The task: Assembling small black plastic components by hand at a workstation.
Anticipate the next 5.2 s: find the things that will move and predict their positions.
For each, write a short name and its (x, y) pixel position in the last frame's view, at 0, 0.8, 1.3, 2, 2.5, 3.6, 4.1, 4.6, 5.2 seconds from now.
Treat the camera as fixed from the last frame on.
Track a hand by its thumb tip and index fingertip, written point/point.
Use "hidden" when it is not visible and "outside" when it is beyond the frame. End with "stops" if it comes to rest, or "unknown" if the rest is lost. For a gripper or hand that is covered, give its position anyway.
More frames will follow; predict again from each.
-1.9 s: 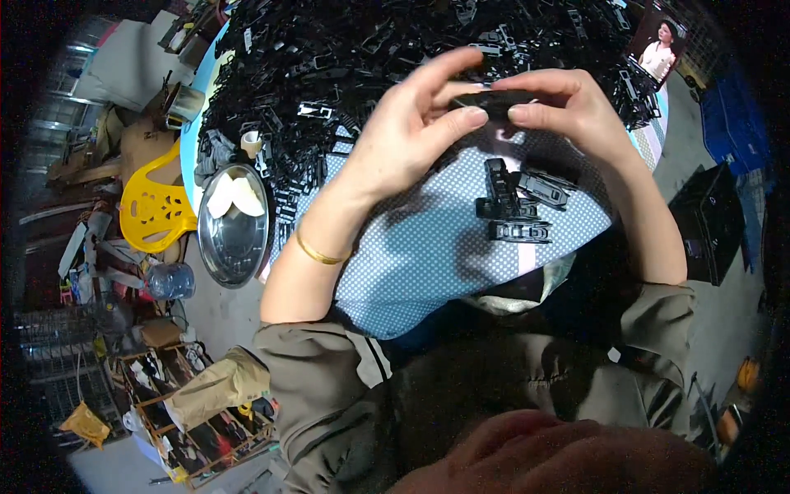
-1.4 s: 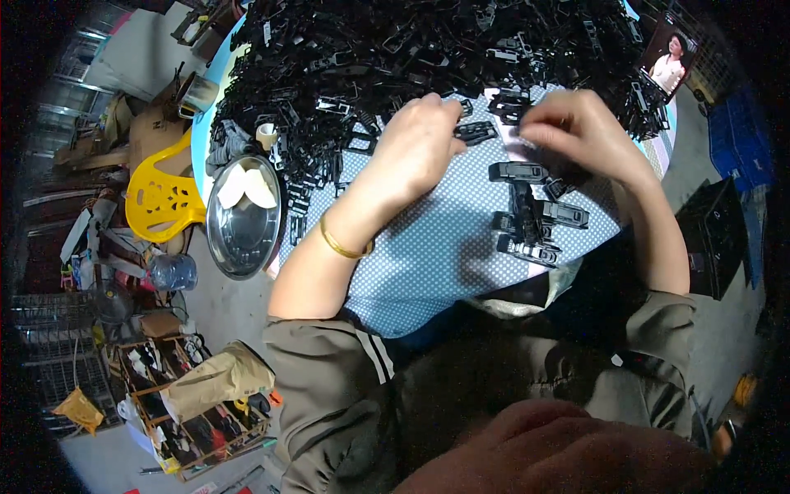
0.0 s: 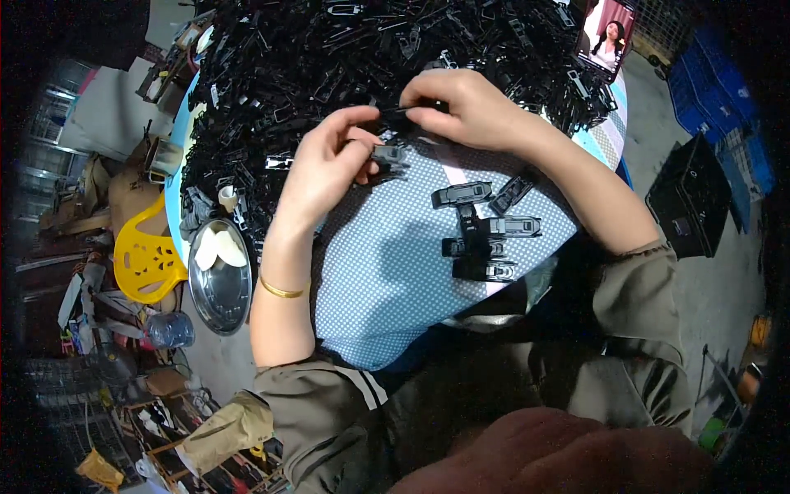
black plastic buckle: (388, 156) (394, 133) (381, 144) (395, 116) (394, 119) (407, 122) (409, 126) (409, 136) (474, 192)
left hand: (365, 139)/(371, 115) (368, 112)/(373, 109) (351, 113)/(361, 106) (380, 124)/(375, 99) (393, 127)/(377, 97) (378, 125)/(395, 110) (386, 126)/(389, 106) (420, 148)/(416, 114) (351, 112)/(340, 89)
right hand: (413, 120)/(410, 104) (413, 87)/(408, 98) (419, 78)/(417, 72) (412, 106)/(416, 101) (420, 105)/(444, 97) (417, 119)/(401, 86) (414, 137)/(396, 105) (430, 81)/(405, 100) (412, 135)/(411, 125)

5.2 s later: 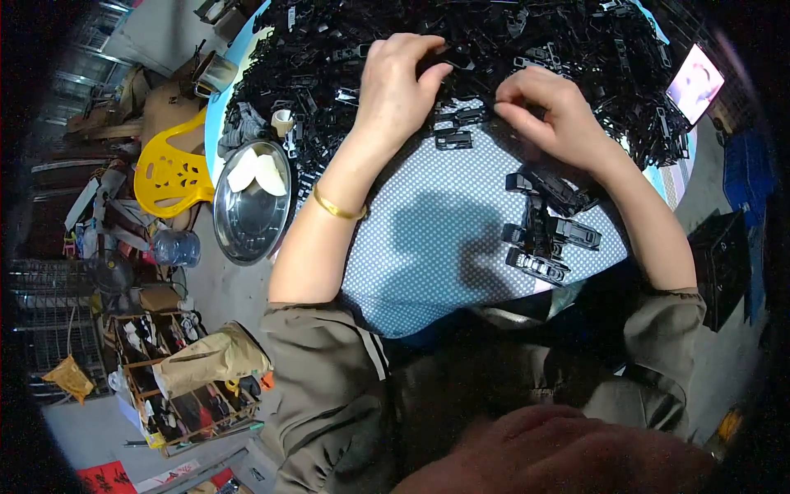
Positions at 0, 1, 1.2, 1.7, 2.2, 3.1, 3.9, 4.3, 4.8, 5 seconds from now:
black plastic buckle: hidden hidden hidden (507, 162) (481, 84) (490, 83) (486, 93) (476, 70) (459, 74) (463, 79)
left hand: (447, 69)/(443, 43) (450, 39)/(440, 37) (448, 60)/(450, 56) (491, 169)/(514, 141) (481, 94)/(472, 79) (486, 93)/(482, 73) (490, 98)/(490, 74) (453, 59)/(469, 49) (438, 62)/(445, 58) (442, 67)/(449, 62)
right hand: (505, 112)/(506, 102) (540, 52)/(528, 30) (524, 86)/(506, 54) (533, 74)/(522, 49) (531, 80)/(527, 66) (527, 96)/(518, 75) (518, 110)/(509, 87) (519, 91)/(505, 52) (506, 136)/(512, 123) (511, 125)/(509, 108)

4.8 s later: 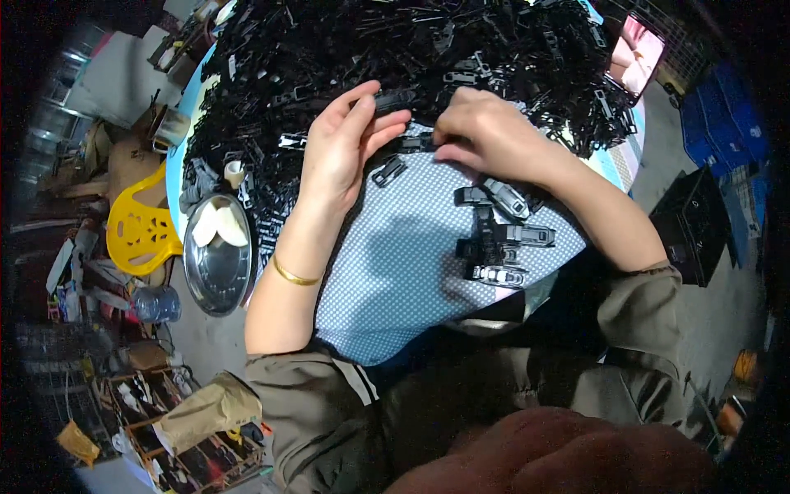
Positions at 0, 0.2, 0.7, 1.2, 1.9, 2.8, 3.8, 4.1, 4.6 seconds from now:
black plastic buckle: (393, 100) (398, 104) (430, 117) (435, 124) (487, 198) (465, 214) stops
black plastic buckle: hidden hidden hidden hidden (435, 40) (419, 109) (423, 119) (419, 123) (425, 113)
left hand: (366, 95)/(376, 88) (372, 98)/(381, 90) (406, 116)/(418, 103) (425, 122)/(419, 97) (485, 212)/(501, 178) (394, 107)/(399, 95) (415, 123)/(415, 102) (429, 128)/(417, 103) (418, 117)/(414, 94)
right hand: (445, 153)/(449, 139) (448, 142)/(444, 126) (453, 127)/(435, 93) (444, 136)/(427, 98) (467, 57)/(445, 34) (474, 113)/(474, 99) (431, 114)/(439, 106) (435, 112)/(431, 106) (446, 113)/(442, 112)

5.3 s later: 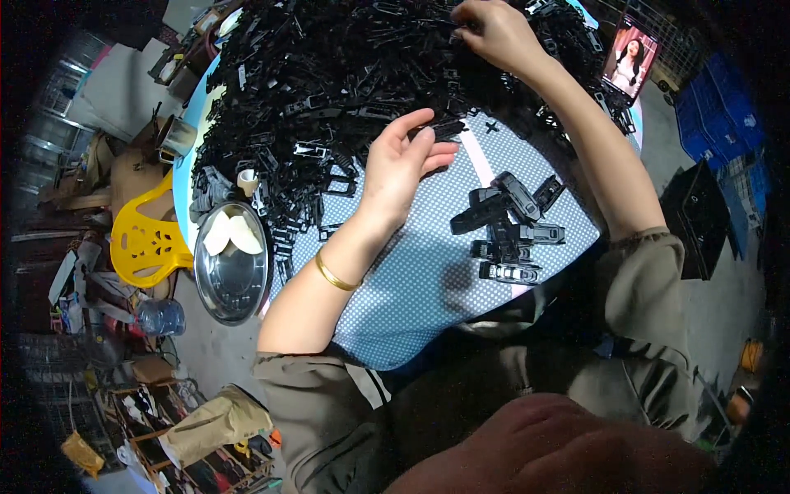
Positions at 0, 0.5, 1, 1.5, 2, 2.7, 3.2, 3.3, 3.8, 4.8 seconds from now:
black plastic buckle: (442, 128) (435, 121) (437, 124) (425, 114) (510, 222) (532, 231) stops
black plastic buckle: hidden hidden hidden hidden (494, 45) (433, 121) (423, 107) (417, 105) (423, 109) (425, 115)
left hand: (429, 128)/(430, 116) (404, 119)/(422, 109) (419, 121)/(414, 104) (421, 120)/(416, 93) (505, 225)/(526, 197) (424, 121)/(422, 105) (393, 114)/(402, 101) (390, 112)/(400, 100) (397, 115)/(403, 101) (416, 118)/(410, 99)
right hand: (462, 35)/(463, 30) (452, 129)/(433, 102) (443, 131)/(424, 105) (450, 116)/(430, 101) (502, 58)/(504, 35) (489, 119)/(509, 105) (452, 94)/(463, 101) (431, 89)/(442, 102) (443, 98)/(442, 91) (439, 77)/(453, 74)

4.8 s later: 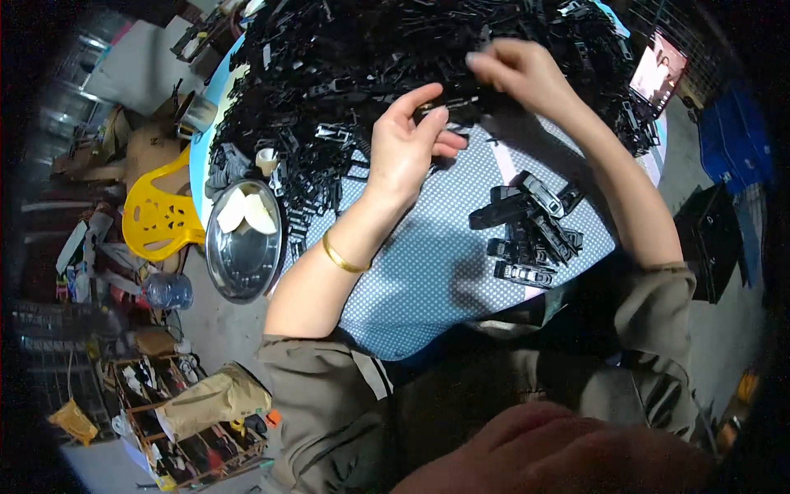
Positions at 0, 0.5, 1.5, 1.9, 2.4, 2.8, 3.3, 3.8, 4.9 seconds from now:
black plastic buckle: (451, 107) (462, 119) (443, 104) (448, 103) (451, 106) (451, 109) (444, 114) (453, 105) (527, 199)
left hand: (442, 110)/(437, 91) (453, 121)/(450, 102) (418, 107)/(422, 94) (422, 108)/(425, 93) (424, 111)/(428, 94) (429, 110)/(432, 92) (457, 119)/(443, 97) (454, 112)/(445, 83) (523, 208)/(538, 179)
right hand: (467, 70)/(481, 68) (461, 51)/(460, 38) (494, 78)/(477, 52) (505, 87)/(499, 75) (487, 89)/(481, 75) (473, 100)/(467, 88) (475, 111)/(467, 98) (474, 103)/(460, 92) (524, 59)/(523, 45)

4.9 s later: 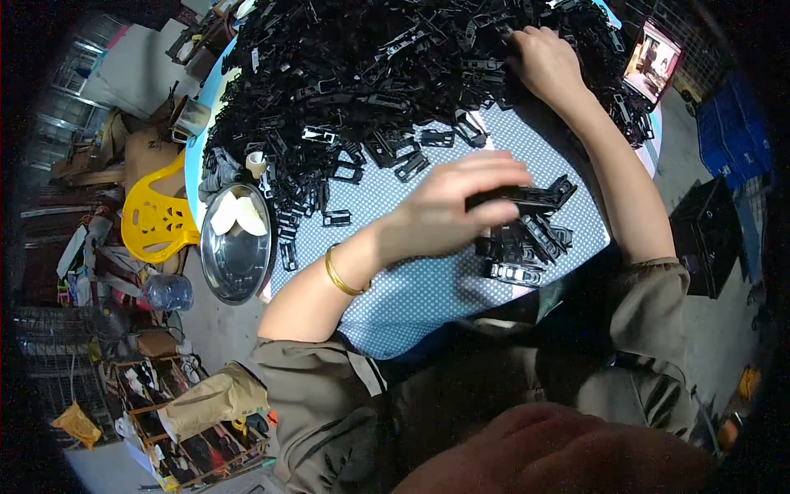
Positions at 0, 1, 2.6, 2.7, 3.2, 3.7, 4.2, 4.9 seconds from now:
black plastic buckle: (509, 40) (424, 100) (412, 92) (418, 94) (433, 112) (440, 117) (429, 112) (527, 206)
left hand: (508, 205)/(524, 176) (402, 104)/(402, 92) (394, 95)/(396, 82) (393, 97)/(397, 87) (414, 108)/(427, 93) (426, 113)/(438, 91) (438, 115)/(428, 85) (505, 207)/(536, 185)
right hand: (513, 53)/(512, 39) (487, 106)/(495, 89) (460, 111)/(477, 93) (465, 128)/(469, 98) (442, 105)/(438, 96) (439, 112)/(437, 95) (437, 104)/(431, 91) (505, 28)/(503, 18)

